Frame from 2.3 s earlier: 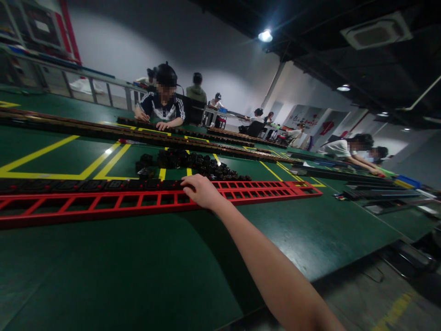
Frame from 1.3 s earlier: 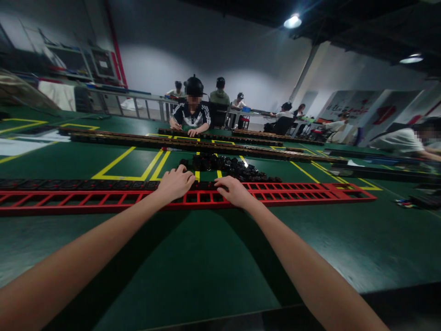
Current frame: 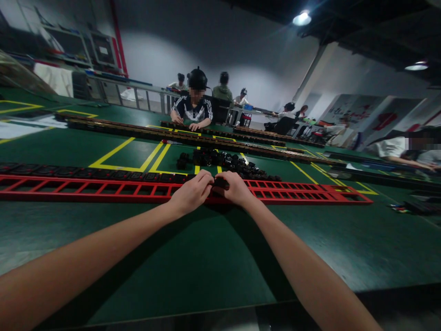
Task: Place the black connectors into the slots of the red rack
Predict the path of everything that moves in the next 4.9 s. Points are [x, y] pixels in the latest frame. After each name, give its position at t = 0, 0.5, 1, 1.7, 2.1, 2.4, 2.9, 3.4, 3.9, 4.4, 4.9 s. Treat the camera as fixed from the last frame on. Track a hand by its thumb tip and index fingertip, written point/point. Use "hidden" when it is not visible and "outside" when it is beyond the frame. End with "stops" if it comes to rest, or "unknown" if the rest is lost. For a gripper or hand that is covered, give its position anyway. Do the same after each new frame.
black connector: hidden [235, 172] [231, 179] stops
left hand: [210, 186]/[214, 184] [215, 196]/[216, 192] stops
right hand: [214, 189]/[214, 180] [230, 172]/[228, 167] [229, 174]/[227, 175] [232, 173]/[227, 174] stops

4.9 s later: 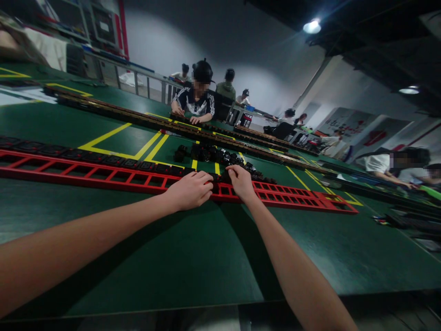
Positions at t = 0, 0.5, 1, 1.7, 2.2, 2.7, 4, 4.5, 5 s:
black connector: [227, 176] [227, 176] [226, 176] [217, 180] [215, 185] [216, 186] [223, 188] stops
bunch of black connectors: [206, 154] [206, 154] [206, 154] [206, 154] [206, 154] [206, 154] [205, 158] [199, 166] [195, 165]
left hand: [212, 192]/[210, 190] [212, 192]/[210, 190] [212, 192]/[210, 190] [205, 183]/[207, 181] [202, 182]/[207, 180] [203, 183]/[207, 182] [222, 158]/[220, 153] [214, 165]/[213, 164] [209, 156]/[206, 152]
right hand: [231, 170]/[224, 170] [232, 170]/[225, 169] [232, 174]/[222, 171] [213, 186]/[215, 175] [212, 191]/[210, 181] [209, 191]/[212, 187] [222, 174]/[224, 180] stops

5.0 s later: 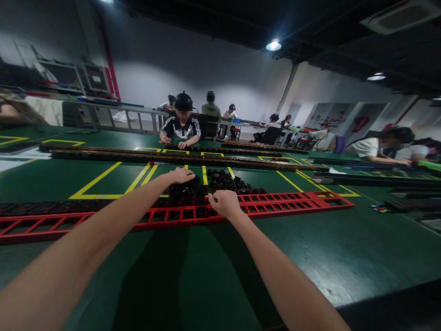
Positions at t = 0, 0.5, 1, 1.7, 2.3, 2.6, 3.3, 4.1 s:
bunch of black connectors: [185, 188] [194, 191] [186, 195] [182, 185] stops
left hand: [196, 177]/[193, 174] [216, 184]/[220, 181] [202, 187]/[205, 186] [147, 202]/[150, 197] [150, 204]/[153, 193] [149, 200]/[148, 200] [150, 197]/[153, 191] [140, 194]/[146, 186]
right hand: [208, 194]/[214, 202] [196, 207]/[202, 212] [197, 207]/[202, 212] [210, 193]/[217, 203] [207, 194]/[217, 205] stops

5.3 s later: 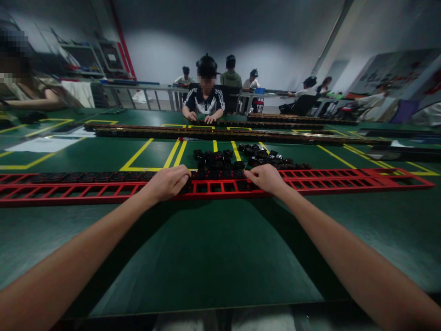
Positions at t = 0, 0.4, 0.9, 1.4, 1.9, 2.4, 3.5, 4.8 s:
left hand: [187, 176]/[189, 180] [186, 177]/[192, 179] [186, 175]/[192, 176] [187, 177]/[194, 180] [186, 172]/[191, 170] [186, 171]/[189, 171] [190, 176]/[193, 179] [191, 177]/[193, 180]
right hand: [245, 172]/[256, 182] [244, 171]/[256, 182] [245, 171]/[256, 182] [244, 171]/[257, 182] [244, 171]/[257, 182] [244, 172]/[256, 182] [241, 174]/[235, 166] [253, 167]/[250, 158]

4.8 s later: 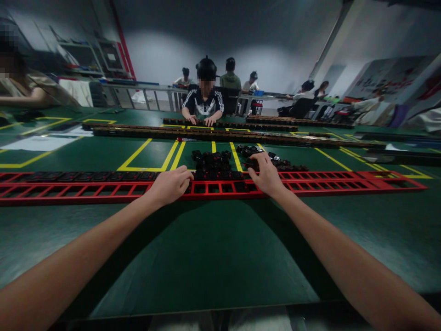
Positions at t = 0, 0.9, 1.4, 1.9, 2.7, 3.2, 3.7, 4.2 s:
black connector: [253, 165] [253, 163] [241, 170] [231, 185] stops
right hand: [251, 168]/[248, 159] [251, 168]/[249, 156] [238, 174]/[234, 163] [230, 181]/[226, 182] [229, 191]/[225, 178] [229, 190]/[225, 179] [228, 191]/[225, 181] [228, 191]/[226, 185]

